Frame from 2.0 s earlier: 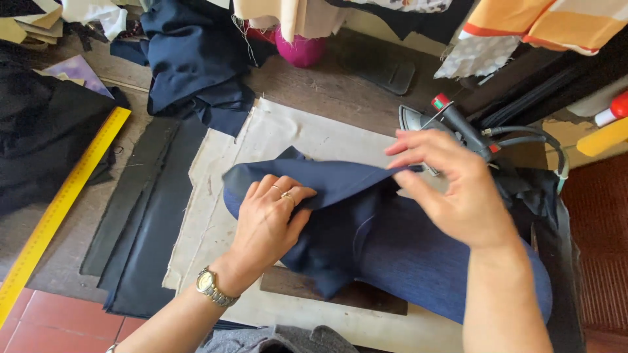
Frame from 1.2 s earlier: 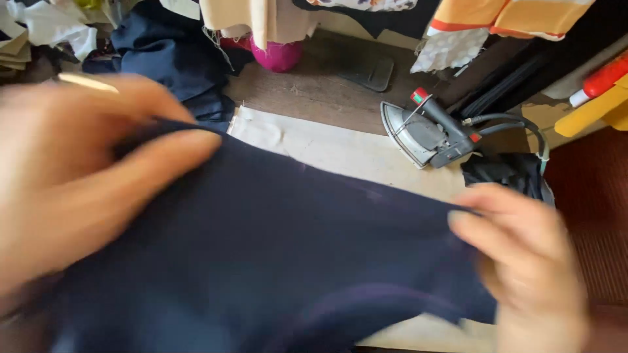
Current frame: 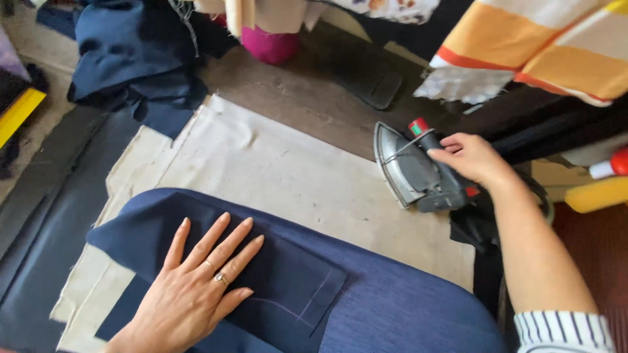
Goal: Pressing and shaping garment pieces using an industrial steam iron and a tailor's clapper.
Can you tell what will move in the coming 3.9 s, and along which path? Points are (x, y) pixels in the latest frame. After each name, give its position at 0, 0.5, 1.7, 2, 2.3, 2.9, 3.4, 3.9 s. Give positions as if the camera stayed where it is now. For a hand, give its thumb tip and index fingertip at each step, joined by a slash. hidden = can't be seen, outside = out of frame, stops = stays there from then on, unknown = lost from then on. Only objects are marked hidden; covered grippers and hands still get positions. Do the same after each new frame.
navy fabric piece with chalk lines: (240, 275) (230, 287) (196, 291) (220, 286) (212, 292) (227, 285) (178, 320) (178, 320)
steam iron with red knob: (424, 169) (427, 173) (289, 237) (287, 259) (380, 297) (461, 239) (381, 191) (386, 194)
left hand: (252, 292)/(263, 237) (253, 288)/(259, 235) (179, 289)/(188, 270) outside (191, 351)/(204, 349) outside outside outside/(226, 347)
right hand: (430, 155)/(439, 146) (428, 132)/(438, 161) (263, 209)/(327, 228) (271, 223)/(337, 241) (370, 251)/(426, 284) (450, 184)/(490, 219) (368, 155)/(394, 183) (383, 352)/(372, 348)

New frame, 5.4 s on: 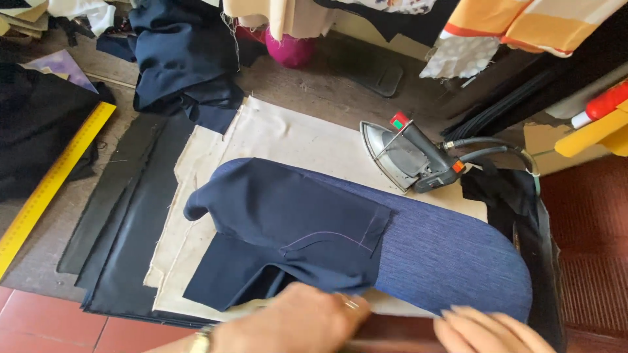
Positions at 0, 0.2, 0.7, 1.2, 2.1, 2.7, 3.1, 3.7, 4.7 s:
navy fabric piece with chalk lines: (285, 233) (285, 233) (285, 233) (285, 233) (296, 237) (158, 179) outside (267, 190) (264, 183)
wooden tailor's clapper: (383, 331) (336, 246) (345, 174) (135, 184) (121, 207) stops
left hand: (343, 334)/(350, 317) (288, 294)/(271, 250) (330, 194)/(325, 156) (138, 213)/(102, 199) (284, 231)/(284, 234) (163, 173)/(110, 89) (40, 115)/(50, 87) (182, 265)/(204, 246) (196, 163)/(194, 171)
right hand: (461, 340)/(442, 320) (429, 278)/(443, 251) (471, 256)/(460, 258) (370, 327)/(360, 304) (337, 253)/(349, 227) (250, 112)/(255, 121) unknown

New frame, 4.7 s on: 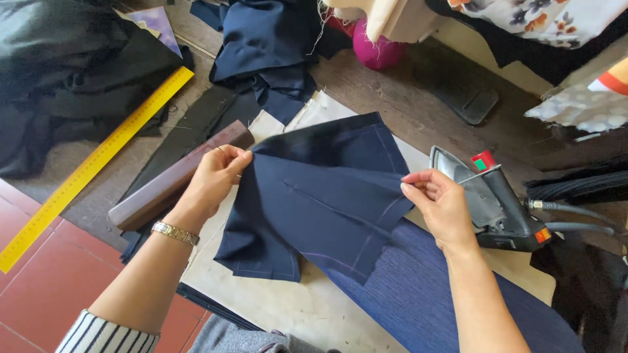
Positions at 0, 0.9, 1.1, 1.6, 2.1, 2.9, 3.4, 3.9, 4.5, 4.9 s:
navy fabric piece with chalk lines: (319, 196) (314, 197) (313, 195) (321, 197) (322, 187) (327, 184) stops
left hand: (255, 153)/(251, 160) (280, 256)/(264, 228) (252, 255)/(264, 234) (253, 248)/(261, 234) (327, 239)/(340, 229) (355, 234)/(369, 214) (353, 244)/(368, 223) (359, 250)/(372, 223) stops
right hand: (399, 187)/(403, 177) (384, 193)/(375, 188) (398, 188)/(383, 183) (425, 269)/(413, 273) (371, 232)/(376, 202) (406, 235)/(394, 232) (408, 232)/(395, 232) (407, 233)/(394, 233) (408, 232)/(393, 233) (398, 240)/(383, 246)

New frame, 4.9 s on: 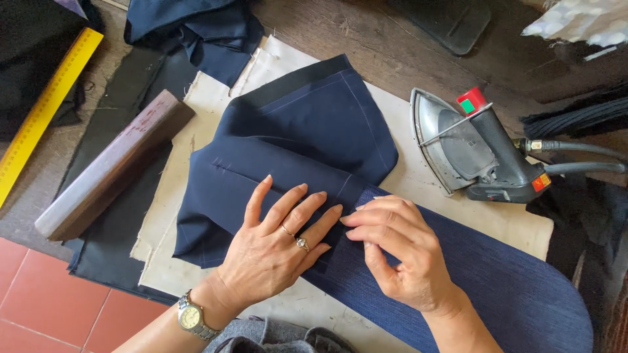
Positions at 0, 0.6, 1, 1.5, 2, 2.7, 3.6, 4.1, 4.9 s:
navy fabric piece with chalk lines: (285, 167) (286, 167) (285, 167) (286, 168) (286, 168) (284, 168) (276, 167) (261, 171) (258, 166)
steam iron with red knob: (473, 147) (473, 147) (473, 147) (473, 147) (473, 147) (473, 147) (474, 146) (555, 217) (444, 279)
left hand: (328, 243)/(338, 209) (292, 224)/(301, 199) (301, 226)/(311, 203) (302, 227)/(312, 201) (301, 230)/(310, 200) (322, 259)/(334, 216) (322, 259)/(334, 219) (320, 258)/(329, 216) (307, 253)/(328, 212)
right hand: (367, 232)/(350, 239) (365, 227)/(351, 240) (366, 227)/(350, 240) (367, 227)/(351, 240) (366, 227)/(351, 240) (365, 227)/(352, 240) (474, 116)/(479, 137) (620, 190)/(584, 202) (472, 306)/(494, 260)

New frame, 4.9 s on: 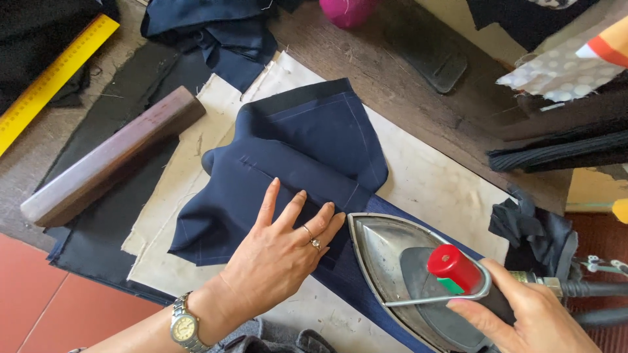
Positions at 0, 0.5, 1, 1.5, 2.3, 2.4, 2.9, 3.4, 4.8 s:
steam iron with red knob: (432, 279) (414, 263) (407, 261) stops
left hand: (321, 249)/(343, 213) (301, 244)/(324, 212) (280, 227)/(299, 196) (283, 225)/(302, 190) (289, 228)/(298, 187) (289, 227)/(299, 188) (290, 228)/(307, 193) (287, 222)/(305, 190) (291, 226)/(313, 195)
right hand: (455, 303)/(471, 265) (439, 291)/(444, 257) (433, 285)/(457, 242) (435, 282)/(461, 234) (431, 282)/(448, 240) (428, 281)/(444, 243) (426, 281)/(435, 249) (427, 281)/(435, 251) (430, 284)/(439, 246)

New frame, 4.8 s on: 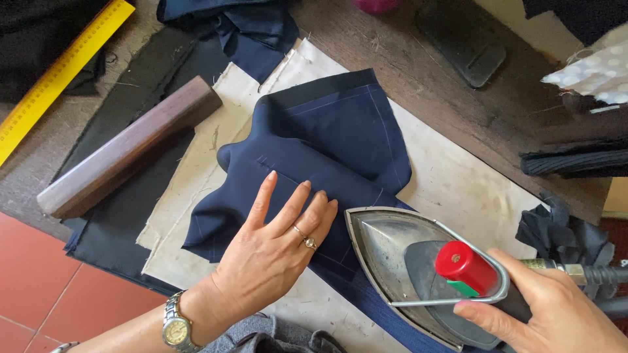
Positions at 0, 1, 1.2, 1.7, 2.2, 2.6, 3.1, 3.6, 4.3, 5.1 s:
steam iron with red knob: (434, 276) (433, 275) (427, 269) (410, 257) (411, 257) (411, 257) (410, 257) (410, 257) (404, 251) (391, 239)
left hand: (311, 235)/(337, 202) (311, 235)/(331, 202) (308, 231)/(328, 200) (252, 197)/(265, 177) (308, 189)/(288, 177) (308, 188)/(285, 179) (309, 187)/(283, 181) (307, 188)/(285, 180) (306, 188)/(285, 178) (294, 176)/(276, 171)
right hand: (458, 302)/(468, 259) (454, 300)/(466, 254) (449, 301)/(470, 258) (431, 286)/(456, 244) (434, 284)/(455, 246) (433, 286)/(457, 246) (433, 286)/(455, 251) (434, 286)/(450, 250) (427, 280)/(449, 240) (415, 262)/(445, 215)

